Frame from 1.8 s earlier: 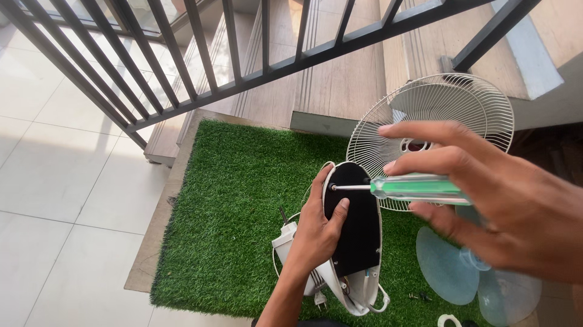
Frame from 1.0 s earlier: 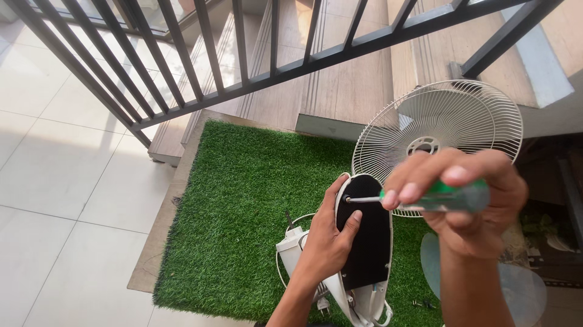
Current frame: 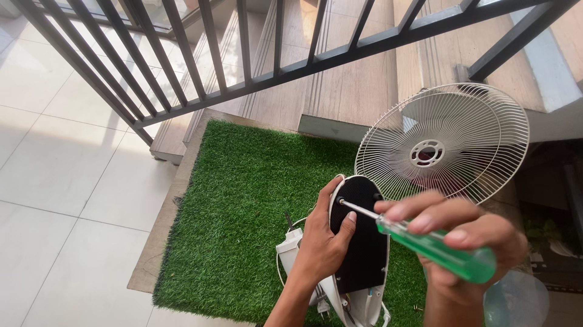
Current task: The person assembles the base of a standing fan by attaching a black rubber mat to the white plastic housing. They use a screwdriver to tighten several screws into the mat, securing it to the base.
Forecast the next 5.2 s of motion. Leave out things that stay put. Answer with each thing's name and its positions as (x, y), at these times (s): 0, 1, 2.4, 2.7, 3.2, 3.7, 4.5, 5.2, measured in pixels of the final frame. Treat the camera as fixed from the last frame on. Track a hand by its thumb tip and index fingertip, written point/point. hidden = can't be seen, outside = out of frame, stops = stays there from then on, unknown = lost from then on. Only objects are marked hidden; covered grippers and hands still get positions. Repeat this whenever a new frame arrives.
green-handled screwdriver: (405, 234) (408, 234) (409, 213) (410, 207) (406, 222) (411, 219) (413, 215) (404, 222)
left hand: (352, 211)/(340, 178) (341, 204)/(336, 176) (344, 202)/(339, 193) (348, 204)/(344, 194) (347, 204)/(344, 194) (345, 204)/(342, 194) (348, 207)/(343, 193) (348, 208)/(345, 190)
right hand: (444, 273)/(448, 230) (445, 273)/(456, 237) (450, 243)/(458, 198) (457, 222)/(493, 185) (411, 250)/(453, 208) (451, 258)/(434, 222) (441, 251)/(437, 201) (425, 261)/(409, 220)

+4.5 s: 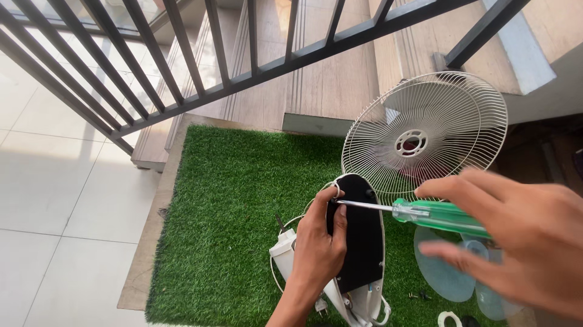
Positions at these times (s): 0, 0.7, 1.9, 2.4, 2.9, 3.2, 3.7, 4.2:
white fan base with black mat: (355, 247) (355, 248) (351, 251) (354, 250) (355, 248) (355, 250) (358, 258) (345, 260)
green-handled screwdriver: (410, 212) (402, 220) (404, 209) (393, 212) (390, 211) (390, 212) (474, 162) (373, 197)
screw with black rubber foot: (336, 201) (335, 202) (332, 202) (335, 202) (335, 200) (336, 201) (337, 217) hidden
left hand: (344, 209)/(338, 194) (344, 210)/(340, 191) (349, 214)/(325, 177) (350, 212)/(330, 182) (351, 210)/(330, 181) (352, 212)/(331, 181) (354, 226)/(335, 173) (336, 202)/(347, 188)
right hand: (440, 247)/(432, 196) (425, 259)/(406, 218) (436, 237)/(428, 194) (436, 241)/(405, 200) (443, 243)/(406, 199) (438, 239)/(406, 203) (456, 173)/(442, 161) (368, 214)/(374, 206)

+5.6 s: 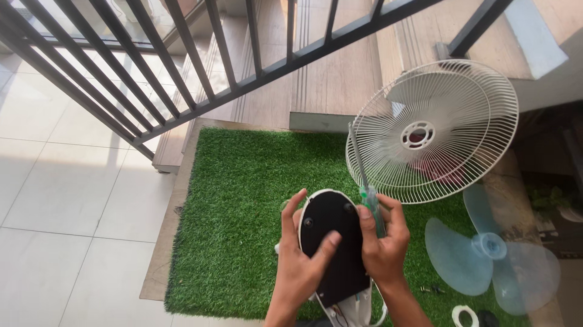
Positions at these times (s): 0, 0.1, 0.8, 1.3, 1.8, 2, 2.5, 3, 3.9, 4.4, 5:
white fan base with black mat: (335, 256) (337, 254) (328, 241) (328, 239) (357, 239) (354, 239) (348, 237) stops
green-handled screwdriver: (367, 193) (392, 196) (461, 290) (421, 271) (472, 280) (454, 274) (412, 270) (402, 266) (438, 279) (464, 324) (455, 299)
screw with black rubber foot: (308, 223) (308, 216) (299, 212) (300, 205) (327, 204) stops
screw with black rubber foot: hidden hidden hidden hidden (438, 278) (413, 272) (386, 259) (383, 258) (383, 257) (381, 260) (380, 254)
left hand: (331, 233)/(302, 192) (332, 223)/(306, 185) (314, 225)/(298, 203) (322, 248)/(293, 225) (370, 257)/(326, 219) (369, 255)/(321, 218) (363, 252)/(316, 213) stops
right hand: (365, 208)/(371, 200) (386, 208)/(386, 200) (450, 296)/(452, 293) (424, 282)/(427, 283) (441, 285)/(440, 278) (417, 282)/(416, 272) (385, 264)/(390, 253) (381, 269)/(392, 249) (444, 317)/(453, 277) outside/(476, 319) outside/(476, 300)

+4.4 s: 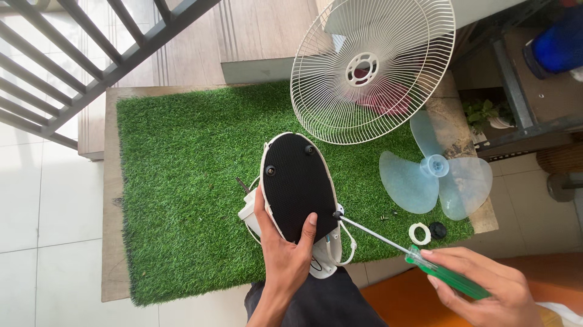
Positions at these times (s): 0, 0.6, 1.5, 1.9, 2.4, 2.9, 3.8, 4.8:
green-handled screwdriver: (417, 258) (407, 244) (406, 243) (408, 241) (405, 237) stops
right hand: (435, 283)/(428, 252) (432, 273)/(426, 242) (443, 277)/(437, 251) (436, 255)/(439, 226) (430, 262)/(429, 232) (433, 267)/(427, 241) (427, 262)/(439, 235) (430, 255)/(440, 228)

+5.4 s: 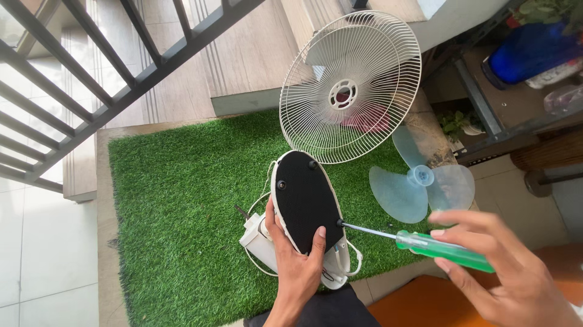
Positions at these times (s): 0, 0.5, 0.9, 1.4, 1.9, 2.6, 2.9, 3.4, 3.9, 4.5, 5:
white fan base with black mat: (306, 215) (306, 214) (304, 212) (302, 216) (301, 215) (302, 218) (301, 216) (299, 216) (296, 212) (283, 223) (308, 212)
green-handled screwdriver: (414, 242) (413, 240) (406, 238) (403, 240) (399, 235) (401, 240) (397, 233) (401, 227) (445, 199) (390, 227) (397, 226)
screw with black rubber foot: (281, 185) (281, 183) (277, 181) (275, 186) (277, 188) (278, 190) (278, 191) (276, 191) (268, 186) (246, 202) (272, 184)
screw with black rubber foot: (340, 223) (339, 221) (337, 218) (335, 222) (336, 220) (336, 222) (337, 222) (335, 220) (332, 222) (321, 231) (340, 218)
left hand: (321, 228)/(270, 198) (323, 226)/(269, 196) (322, 224)/(268, 196) (319, 229)/(268, 197) (321, 229)/(270, 198) (320, 231)/(270, 200) (319, 229)/(269, 202) (319, 229)/(269, 202) (314, 232)/(265, 203) (304, 248)/(258, 230) (314, 241)/(278, 219)
right hand: (445, 268)/(444, 239) (437, 280)/(436, 236) (444, 267)/(431, 244) (441, 273)/(412, 232) (442, 258)/(418, 228) (417, 256)/(415, 228) (438, 250)/(407, 215) (414, 244)/(418, 229) (452, 219)/(440, 212) (392, 236)/(393, 227) (391, 230)/(393, 224)

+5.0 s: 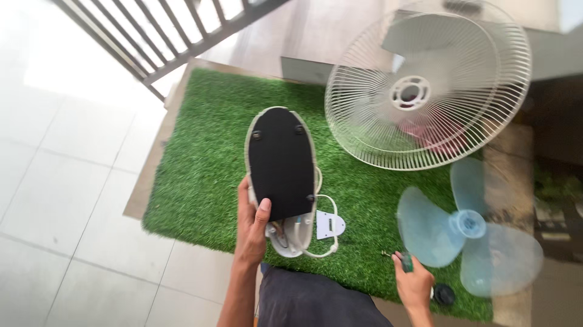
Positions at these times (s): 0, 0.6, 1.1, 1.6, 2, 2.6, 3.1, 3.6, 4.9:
white fan base with black mat: (281, 177) (282, 187) (279, 186) (278, 183) (275, 182) (270, 184) (265, 183) (265, 187) (269, 185)
green-handled screwdriver: (404, 256) (364, 211) (331, 206) (328, 197) (322, 197) (304, 200) (298, 204) (316, 218) (360, 252)
screw with black rubber foot: (311, 198) (305, 208) hidden hidden hidden hidden hidden (283, 209) (287, 209)
screw with black rubber foot: (396, 255) (322, 224) (297, 229) (296, 224) (290, 219) (276, 218) (273, 217) (260, 219) (270, 219)
left hand: (269, 202)/(255, 173) (273, 220)/(246, 181) (272, 223)/(247, 183) (271, 220)/(246, 181) (270, 219)/(243, 179) (270, 224)/(243, 180) (255, 223)/(241, 182) stops
right hand: (395, 256)/(401, 252) (331, 230)/(327, 226) (295, 233)/(294, 226) (298, 232)/(299, 219) (291, 220)/(291, 215) (279, 226)/(277, 215) (275, 223)/(273, 212) (324, 243)/(325, 213) (394, 281)/(374, 260)

